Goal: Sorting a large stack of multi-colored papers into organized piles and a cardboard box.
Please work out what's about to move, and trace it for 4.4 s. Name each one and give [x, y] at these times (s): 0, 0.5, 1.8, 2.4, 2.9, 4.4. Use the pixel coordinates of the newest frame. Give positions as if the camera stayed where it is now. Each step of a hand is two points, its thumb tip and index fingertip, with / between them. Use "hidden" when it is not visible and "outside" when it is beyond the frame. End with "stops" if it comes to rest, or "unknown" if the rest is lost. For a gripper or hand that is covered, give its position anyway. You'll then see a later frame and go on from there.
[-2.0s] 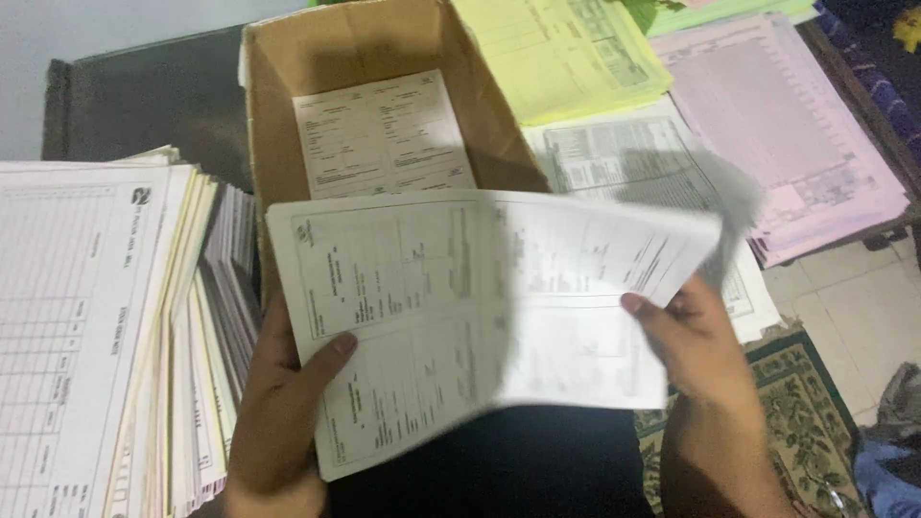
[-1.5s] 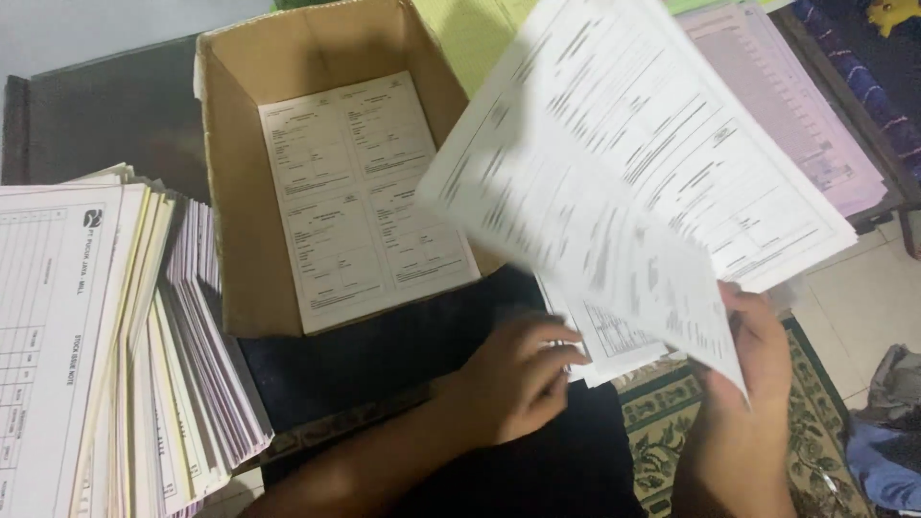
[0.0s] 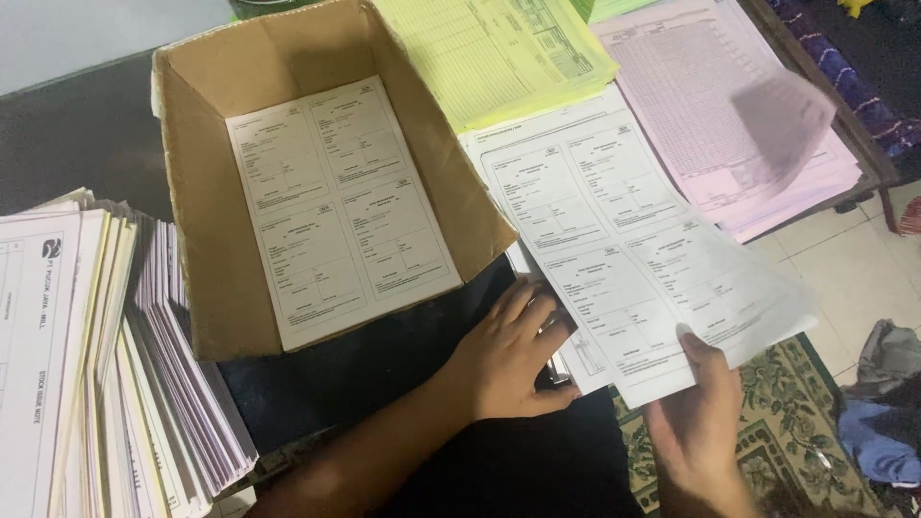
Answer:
white four-panel form sheet: [622, 248] [614, 233] [607, 215] [612, 218] [596, 209] [596, 209]
left hand: [574, 388]/[573, 323] [574, 389]/[570, 315] [579, 383]/[566, 311] [587, 373]/[578, 305] [596, 387]/[590, 303] [366, 322]/[368, 292]
right hand: [660, 376]/[672, 326] [658, 350]/[667, 296] [662, 318]/[676, 280] [703, 320]/[684, 321] [761, 237]/[778, 218] [498, 403]/[484, 386]

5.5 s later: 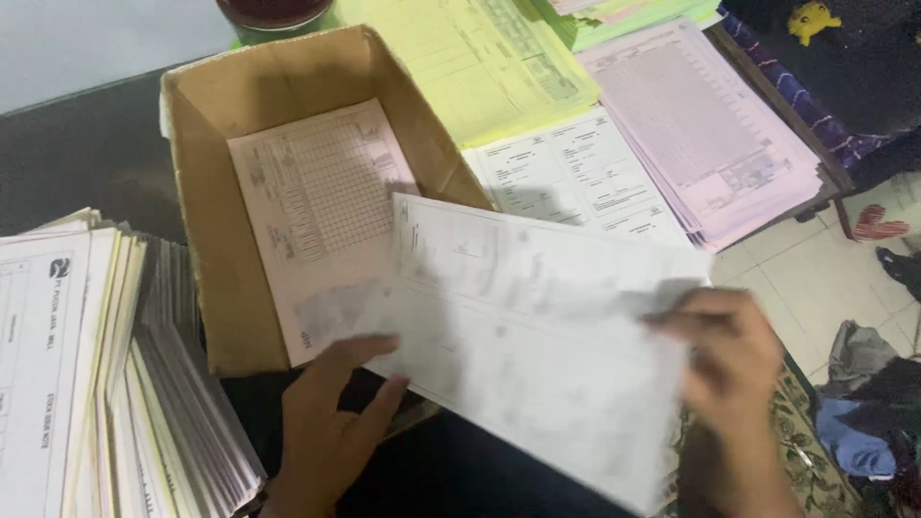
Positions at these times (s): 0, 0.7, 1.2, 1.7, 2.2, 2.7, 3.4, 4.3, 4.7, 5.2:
white four-panel form sheet: [525, 331] [711, 277] [649, 206] [629, 220] [608, 218] [600, 214] [600, 217] [592, 216] [593, 224] [593, 224]
left hand: [403, 387]/[393, 353] [430, 352]/[425, 328] [435, 354]/[431, 328] [437, 356]/[433, 331] [437, 357]/[433, 334] [438, 357]/[432, 332] [558, 382]/[566, 325] [590, 375]/[574, 295] [419, 339]/[419, 315] [366, 333]/[360, 311]
right hand: [644, 344]/[655, 323] [839, 273]/[843, 261] [782, 251]/[784, 230] [736, 267]/[747, 253] [697, 300]/[695, 277] [696, 320]/[690, 292] [752, 266]/[745, 243] [613, 158]/[614, 122] [638, 167]/[621, 128] [540, 290]/[514, 263]

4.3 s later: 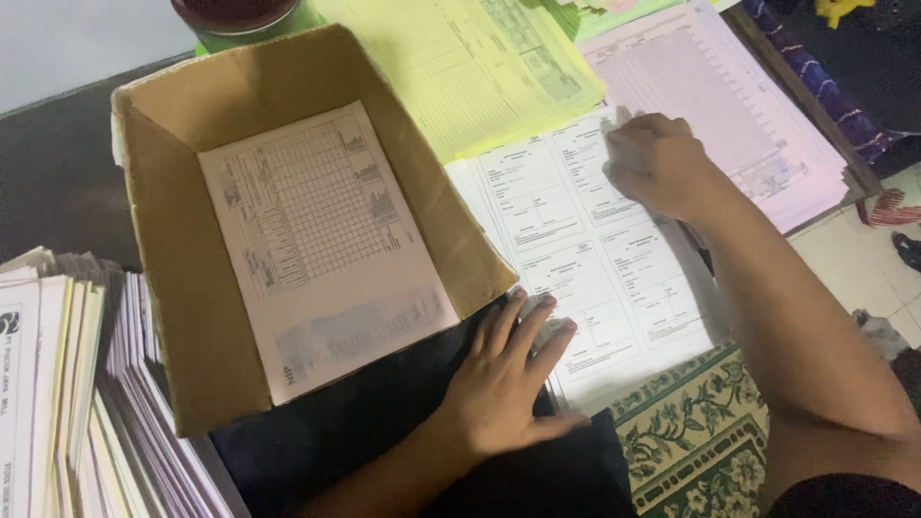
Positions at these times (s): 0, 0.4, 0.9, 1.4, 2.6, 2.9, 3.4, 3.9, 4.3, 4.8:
pink form sheet with grid: [319, 242] [319, 242] [304, 252] [305, 278] [746, 142] [740, 142] [738, 144] [720, 134] [716, 131] [709, 160]
yellow form sheet: hidden hidden hidden [234, 177] [234, 177] [328, 248] [328, 247] [327, 249] [326, 249] [319, 271]
left hand: [587, 419]/[572, 330] [404, 379]/[404, 354] [348, 371]/[341, 349] [362, 388]/[354, 377] [381, 374]/[381, 344] [375, 365]/[369, 345] [375, 366]/[370, 345] [373, 367]/[367, 346] [371, 367]/[365, 349] [368, 381]/[359, 373]
right hand: [617, 176]/[619, 135] [644, 194]/[626, 151] [534, 336]/[506, 305] [425, 353]/[372, 335] [854, 185]/[853, 174] [851, 185]/[850, 175] [838, 193]/[842, 180] [813, 213]/[809, 185] [767, 218]/[755, 193] [752, 294]/[747, 259]

